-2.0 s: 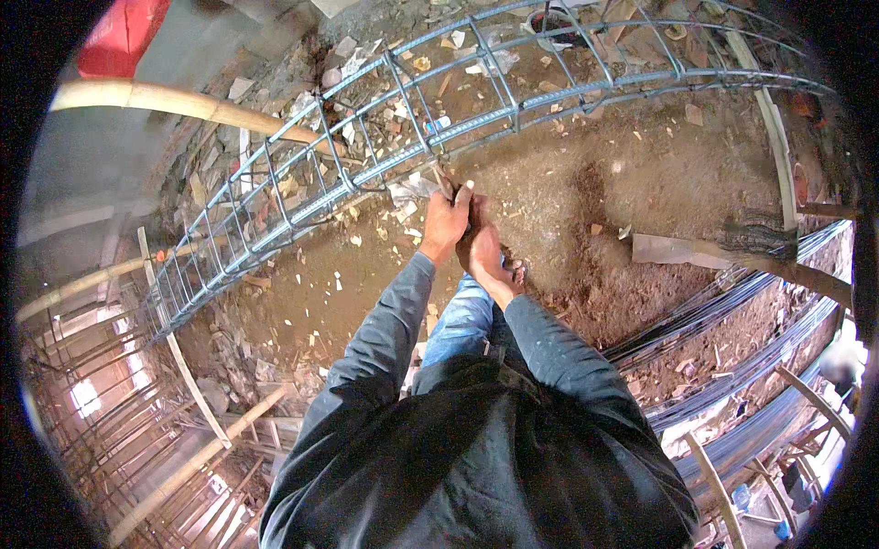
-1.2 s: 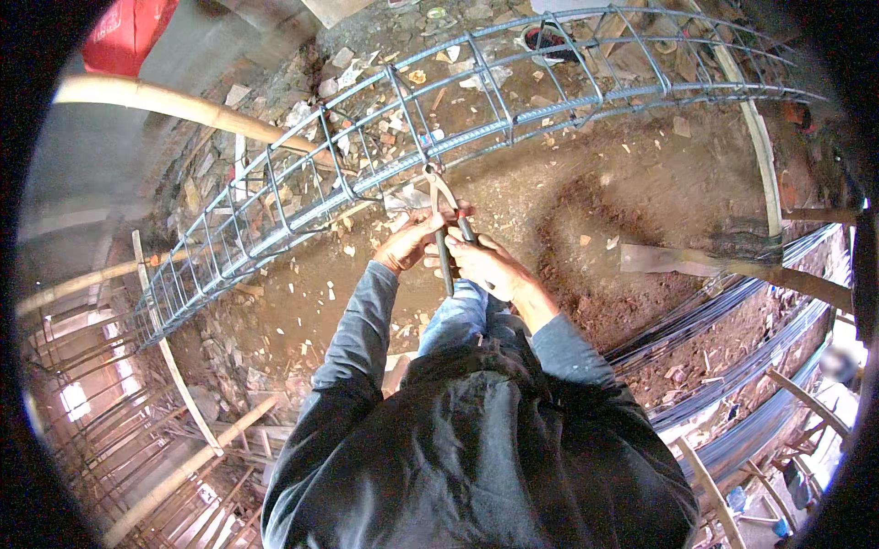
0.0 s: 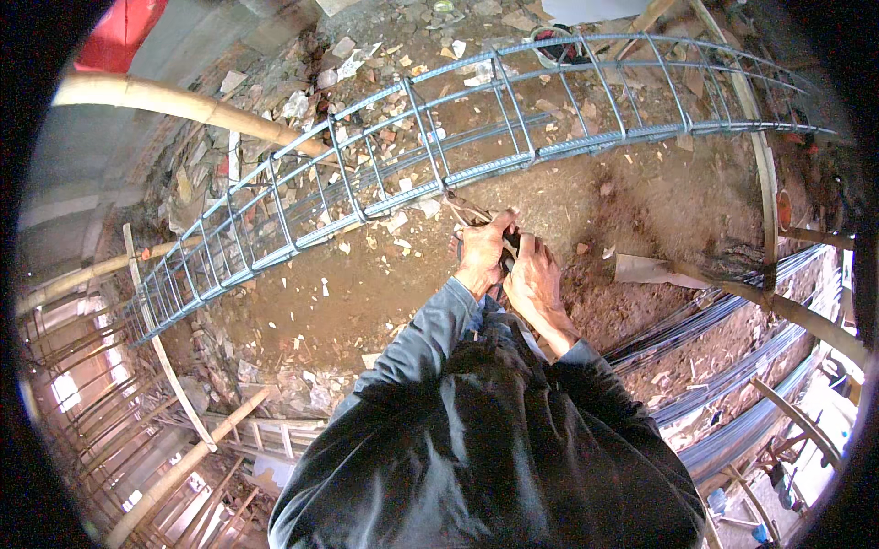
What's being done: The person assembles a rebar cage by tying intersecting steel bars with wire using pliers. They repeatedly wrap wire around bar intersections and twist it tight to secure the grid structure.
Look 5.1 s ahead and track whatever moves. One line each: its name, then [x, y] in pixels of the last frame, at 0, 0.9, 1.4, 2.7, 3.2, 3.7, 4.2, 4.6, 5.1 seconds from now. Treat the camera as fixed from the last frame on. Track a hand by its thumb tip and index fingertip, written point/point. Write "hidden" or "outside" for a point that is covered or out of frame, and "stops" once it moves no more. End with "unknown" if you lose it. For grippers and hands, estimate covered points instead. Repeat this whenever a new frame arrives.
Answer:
metal pincer pliers with dark handles: [488, 228] [477, 239] [471, 241] [497, 235] [490, 245] [476, 239] [467, 244] [493, 246] [531, 242]
left hand: [513, 212]/[508, 227] [509, 227]/[496, 242] [489, 242]/[494, 246] [525, 215]/[509, 231] [512, 231]/[506, 242] [508, 224]/[495, 238] [482, 237]/[496, 238] [520, 251]/[507, 256] [564, 261]/[538, 253]
right hand: [516, 266]/[522, 243] [495, 287]/[501, 271] [479, 279]/[481, 294] [517, 293]/[533, 246] [495, 299]/[505, 289] [486, 304]/[489, 290] [487, 273]/[468, 297] [497, 298]/[497, 294] [542, 294]/[550, 292]

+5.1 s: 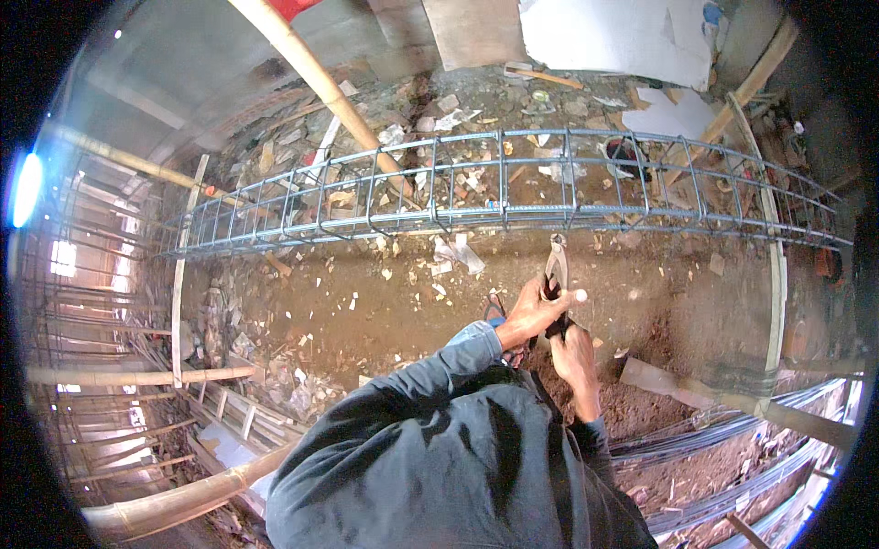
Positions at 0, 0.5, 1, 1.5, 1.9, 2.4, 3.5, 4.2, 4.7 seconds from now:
metal pincer pliers with dark handles: [556, 281] [544, 265] [460, 144] [492, 187] [487, 220] [494, 222] [486, 221] [491, 227] [491, 227]
thin piece of tie wire: hidden hidden hidden hidden hidden [752, 401] [758, 405] [766, 411] [795, 433]
left hand: [579, 296]/[559, 291] [535, 270]/[533, 268] [438, 195]/[436, 178] [466, 205]/[457, 195] [468, 215]/[441, 211] [457, 207]/[445, 208] [471, 230]/[438, 235] [520, 282]/[508, 271] [533, 296]/[522, 286]
right hand: [554, 332]/[561, 336] [545, 302]/[544, 298] [531, 293]/[538, 280] [560, 291]/[564, 281] [716, 339]/[711, 340] [758, 402]/[760, 407] [769, 408]/[765, 409] [774, 411]/[773, 415] [798, 429]/[796, 432]

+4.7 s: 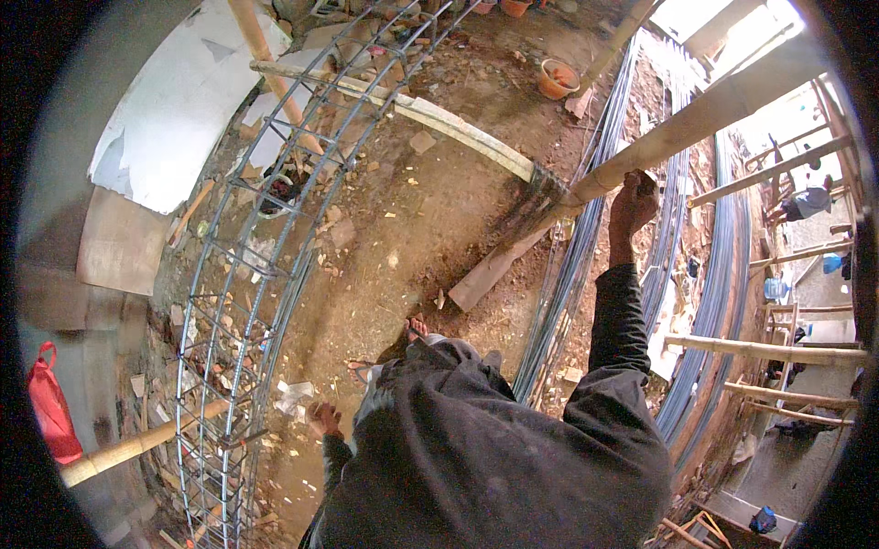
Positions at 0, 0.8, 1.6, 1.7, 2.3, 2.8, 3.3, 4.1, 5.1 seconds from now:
thin piece of tie wire: [635, 178] [632, 163] [601, 172] [644, 163] [679, 177] [422, 326] [318, 284] [318, 272] [672, 187]
left hand: [324, 400]/[315, 400] [341, 378]/[336, 375] [356, 352]/[353, 351] [364, 353]/[361, 349] [429, 322]/[437, 321] [404, 261]/[437, 263] [247, 238]/[283, 251] [339, 288]/[343, 279] [362, 308]/[359, 295]
right hand: [634, 174]/[636, 174] [629, 152]/[632, 150] [603, 154]/[604, 150] [637, 156]/[636, 149] [666, 169]/[666, 154] [409, 370]/[407, 338] [413, 365]/[404, 343] [310, 274]/[300, 252] [669, 184]/[674, 182]

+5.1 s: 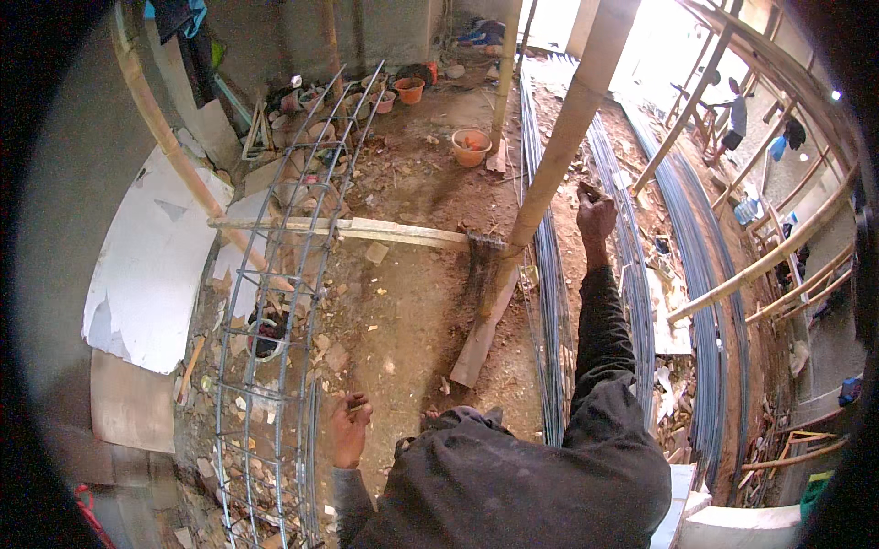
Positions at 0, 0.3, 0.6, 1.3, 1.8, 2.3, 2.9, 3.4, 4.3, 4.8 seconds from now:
thin piece of tie wire: [585, 192] [580, 182] [585, 186] [576, 177] [575, 176] [470, 264] [269, 429] [260, 425] [263, 494] [236, 528]
left hand: [367, 406]/[362, 398] [370, 420]/[365, 414] [376, 417]/[371, 412] [377, 414]/[373, 409] [378, 414]/[373, 411] [383, 404]/[381, 400] [292, 451]/[305, 446] [311, 471]/[332, 465] [291, 528]/[305, 520] outside/[267, 545]
right hand: [581, 192]/[585, 187] [576, 180]/[577, 181] [582, 183]/[579, 181] [572, 172]/[575, 176] [572, 168]/[576, 171] [518, 177]/[520, 170] [232, 394]/[225, 389] [182, 329]/[173, 322] [143, 385]/[137, 372] [187, 495]/[183, 489]

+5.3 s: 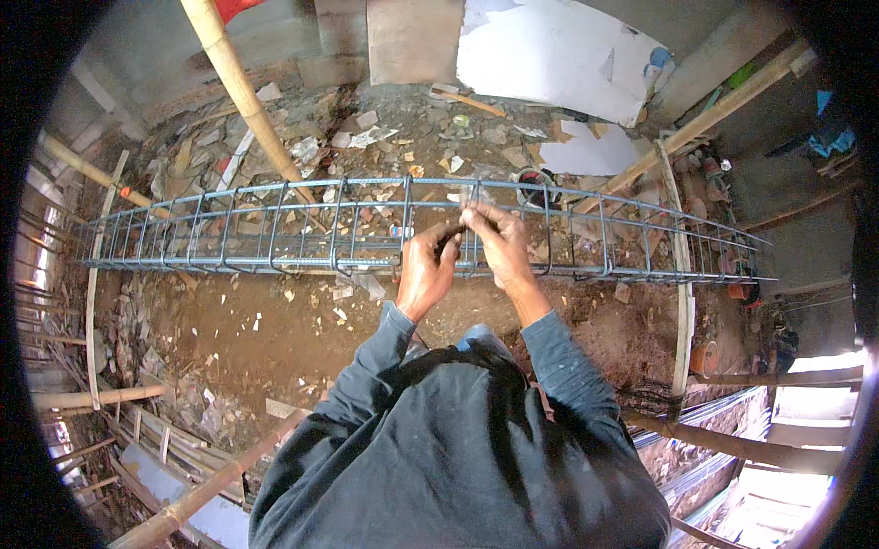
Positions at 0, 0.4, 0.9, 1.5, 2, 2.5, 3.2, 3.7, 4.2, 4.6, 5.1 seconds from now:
thin piece of tie wire: [461, 224] [469, 228] [458, 183] [465, 185] [475, 179] [479, 187] [484, 197] [483, 194] [479, 190] stops
left hand: [458, 240]/[461, 230] [453, 236]/[454, 241] [457, 201]/[458, 208] [460, 203]/[464, 206] [471, 201]/[472, 216] [481, 205]/[477, 210] [480, 197]/[476, 212] [480, 197]/[474, 215] [479, 196]/[473, 207] [480, 193]/[472, 207] [471, 202]/[467, 211]
right hand: [468, 215]/[462, 208] [490, 220]/[489, 212] [470, 172]/[462, 171] [476, 180]/[471, 181] [489, 166]/[484, 167] [492, 176]/[488, 176] [494, 215]/[491, 211] [493, 192]/[487, 172] [479, 199]/[484, 176] [484, 190]/[487, 178] [479, 189]/[481, 182]

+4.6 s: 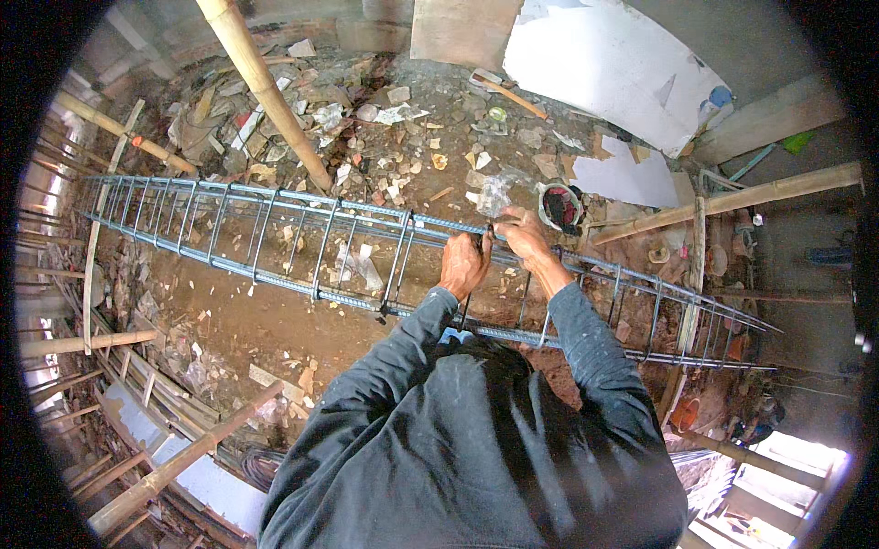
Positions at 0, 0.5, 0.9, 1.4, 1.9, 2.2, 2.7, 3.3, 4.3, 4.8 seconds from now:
metal pincer pliers with dark handles: [383, 313] [383, 313] [383, 313] [383, 313] [383, 313] [383, 313] [383, 313] [373, 304] [361, 301] [529, 189]
thin piece of tie wire: [490, 229] [487, 231] [486, 227] [489, 217] [490, 209] [483, 231] stops
left hand: [490, 235]/[479, 246] [477, 247]/[471, 252] [468, 242]/[476, 234] [494, 200]/[492, 199] [491, 198]/[500, 190] [459, 175]/[454, 164] [336, 300]/[325, 285] [389, 317]/[358, 297] [386, 327]/[378, 306] [479, 266]/[453, 256]
right hand: [496, 228]/[504, 212] [491, 227]/[495, 217] [490, 228]/[489, 222] [487, 237]/[489, 232] [487, 232]/[487, 221] [490, 225]/[493, 201] [487, 205]/[498, 160] [452, 281]/[455, 261] [374, 330]/[347, 264] [555, 201]/[527, 177]

